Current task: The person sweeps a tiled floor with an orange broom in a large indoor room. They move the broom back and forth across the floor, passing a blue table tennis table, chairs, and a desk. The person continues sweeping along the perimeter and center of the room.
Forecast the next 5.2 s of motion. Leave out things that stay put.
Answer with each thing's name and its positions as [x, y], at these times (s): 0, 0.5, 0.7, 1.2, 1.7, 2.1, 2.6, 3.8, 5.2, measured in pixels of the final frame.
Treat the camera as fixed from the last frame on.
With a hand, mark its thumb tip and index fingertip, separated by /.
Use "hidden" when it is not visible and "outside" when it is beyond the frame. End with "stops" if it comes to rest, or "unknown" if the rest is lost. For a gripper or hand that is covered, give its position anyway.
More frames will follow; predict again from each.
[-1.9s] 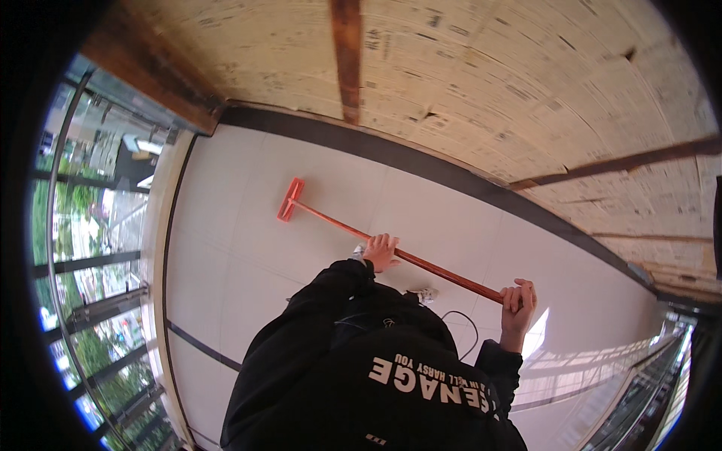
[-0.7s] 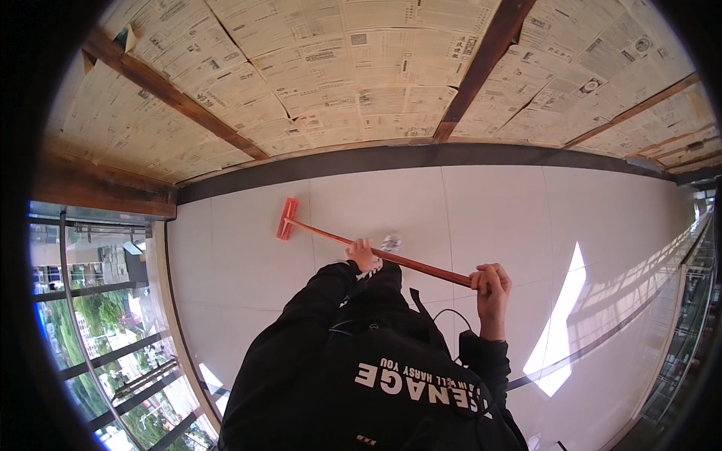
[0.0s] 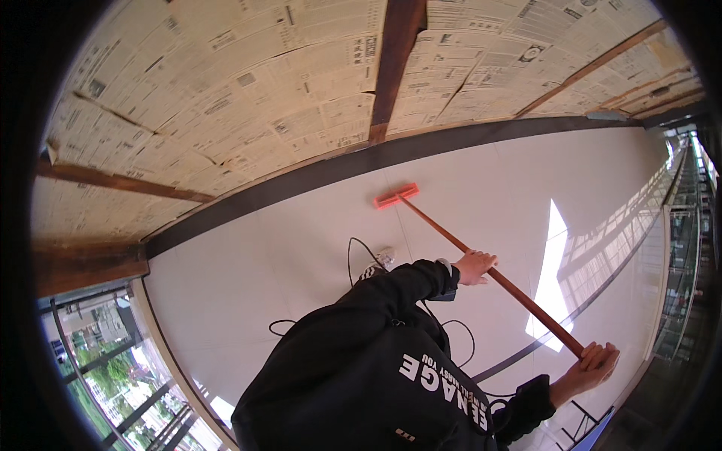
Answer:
orange broom: [455, 241] [402, 225] [430, 223] [558, 242] [539, 237] [583, 269] [572, 220] [586, 232] [585, 337]
left hand: [484, 283]/[494, 264] [423, 255]/[424, 238] [443, 254]/[449, 236] [534, 267]/[540, 261] [510, 253]/[522, 235] [556, 298]/[560, 291] [548, 246]/[550, 241] [552, 242]/[553, 241] [552, 334]/[553, 335]
right hand: [618, 352]/[607, 345] [571, 271]/[561, 275] [589, 278]/[579, 282] [623, 336]/[614, 338] [598, 302]/[594, 302] [626, 349]/[622, 345] [616, 299]/[612, 297] [610, 304]/[607, 298] [576, 400]/[577, 395]

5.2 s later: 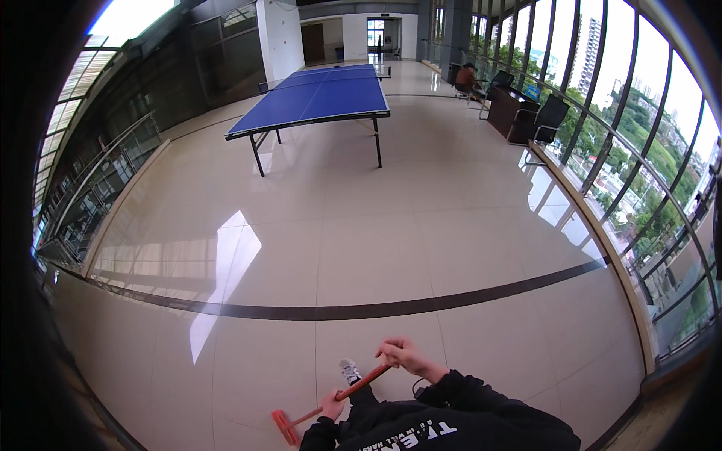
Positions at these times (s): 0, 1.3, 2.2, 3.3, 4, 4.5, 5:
orange broom: [319, 409] [307, 297] [379, 263] [395, 253] [460, 223] [378, 214] [421, 191]
left hand: [344, 396]/[342, 394] [344, 311]/[342, 307] [399, 286]/[400, 271] [408, 285]/[397, 268] [479, 258]/[483, 250] [393, 245]/[390, 233] [443, 224]/[448, 212]
right hand: [381, 346]/[378, 355] [386, 237]/[379, 249] [461, 220]/[455, 227] [461, 239]/[456, 243] [549, 209]/[542, 213] [439, 201]/[436, 204] [496, 169]/[490, 172]

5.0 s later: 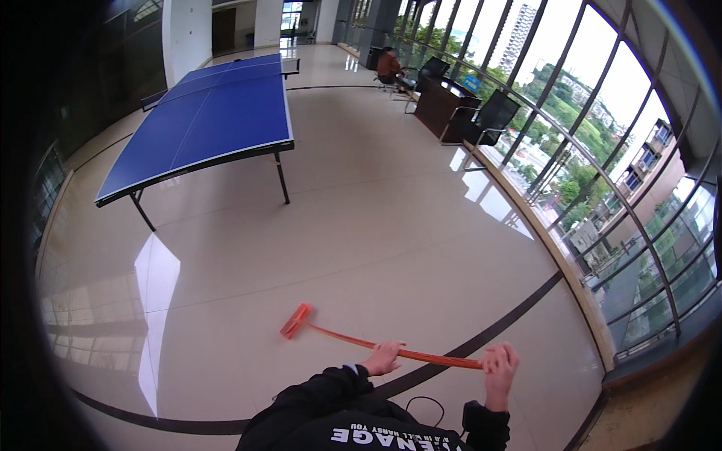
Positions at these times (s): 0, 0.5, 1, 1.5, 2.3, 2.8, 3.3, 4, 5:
orange broom: [365, 344] [341, 344] [285, 344] [376, 323] [350, 309] [439, 273] [399, 283] [469, 242] [456, 207]
left hand: [399, 363]/[404, 345] [369, 362]/[371, 351] [317, 362]/[306, 344] [408, 347]/[414, 335] [371, 336]/[366, 316] [450, 299]/[454, 289] [408, 309]/[401, 292] [472, 274]/[476, 267] [461, 246]/[462, 234]
right hand: [501, 344]/[490, 353] [466, 348]/[459, 355] [372, 347]/[367, 353] [509, 344]/[496, 355] [453, 307]/[445, 317] [541, 274]/[535, 283] [485, 271]/[482, 278] [547, 251]/[544, 261] [533, 207]/[530, 213]

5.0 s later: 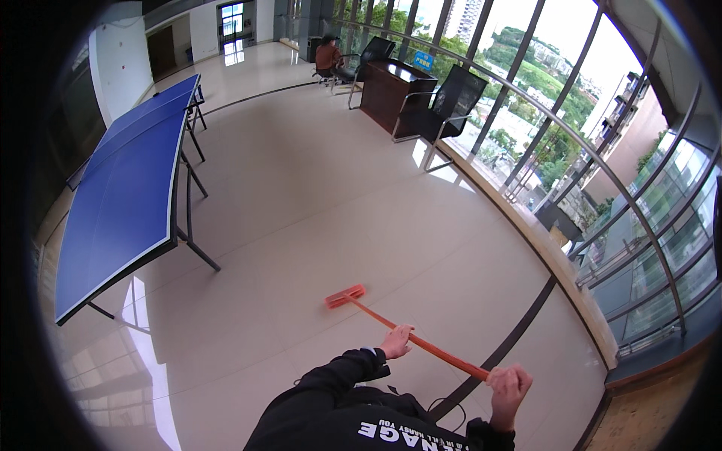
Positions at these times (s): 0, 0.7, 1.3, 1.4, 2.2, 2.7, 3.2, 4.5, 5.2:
orange broom: [388, 324] [334, 316] [436, 253] [445, 248] [368, 274] [422, 217] [352, 207] [343, 167] [332, 150]
left hand: [410, 348]/[412, 329] [361, 339]/[355, 321] [440, 286]/[439, 271] [446, 281]/[447, 268] [380, 299]/[364, 280] [436, 248]/[438, 235] [377, 229]/[377, 217] [369, 185]/[370, 178] [359, 174]/[346, 158]
right hand: [511, 368]/[502, 381] [456, 300]/[451, 313] [536, 247]/[529, 257] [544, 242]/[536, 250] [445, 247]/[443, 255] [510, 207]/[507, 218] [443, 165]/[441, 175] [422, 126]/[421, 133] [384, 118]/[384, 122]

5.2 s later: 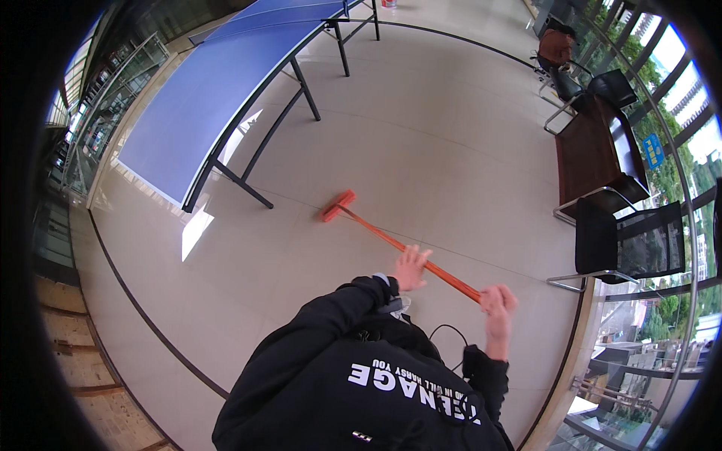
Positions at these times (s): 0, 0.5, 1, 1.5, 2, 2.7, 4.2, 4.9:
orange broom: [396, 245] [468, 279] [495, 285] [577, 313] [532, 278] [505, 216] [436, 119] [411, 89]
left hand: [422, 283]/[428, 250] [466, 311]/[485, 305] [473, 309]/[483, 289] [553, 343]/[568, 333] [523, 299]/[531, 292] [517, 249]/[526, 236] [451, 156]/[451, 140] [430, 122]/[432, 117]
right hand: [492, 288]/[485, 294] [563, 357]/[553, 361] [573, 351]/[563, 355] [625, 395]/[615, 398] [618, 326]/[611, 332] [628, 242]/[620, 251] [518, 101]/[517, 106] [493, 59]/[489, 62]

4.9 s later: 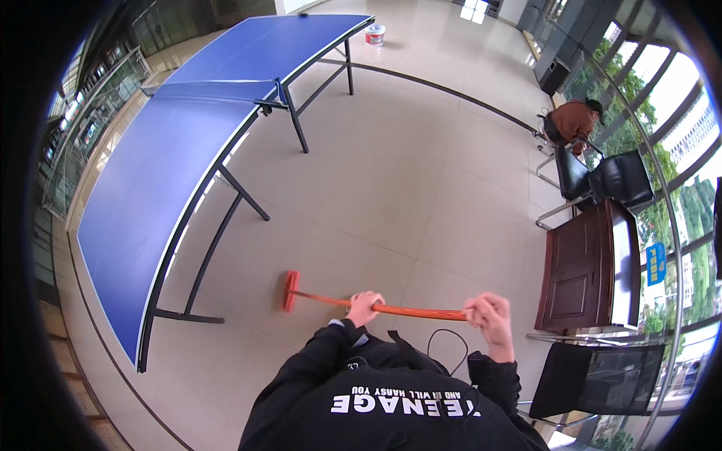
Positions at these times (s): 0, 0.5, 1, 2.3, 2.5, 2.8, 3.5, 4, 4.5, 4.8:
orange broom: [344, 303] [332, 222] [341, 186] [411, 137] [446, 125] [456, 121] [485, 107] [499, 104] [433, 88] [428, 70]
left hand: [377, 310]/[380, 306] [366, 249]/[369, 242] [373, 216]/[372, 195] [431, 166]/[435, 161] [470, 154]/[472, 151] [482, 148]/[479, 145] [497, 132]/[501, 130] [513, 130]/[512, 127] [444, 110]/[442, 106] [441, 91]/[442, 87]
right hand: [478, 303]/[469, 310] [440, 248]/[431, 258] [446, 181]/[440, 189] [503, 116]/[501, 122] [540, 105]/[536, 112] [551, 103]/[545, 109] [554, 97]/[554, 102] [567, 98]/[565, 103] [489, 73]/[489, 77] [486, 45]/[485, 49]

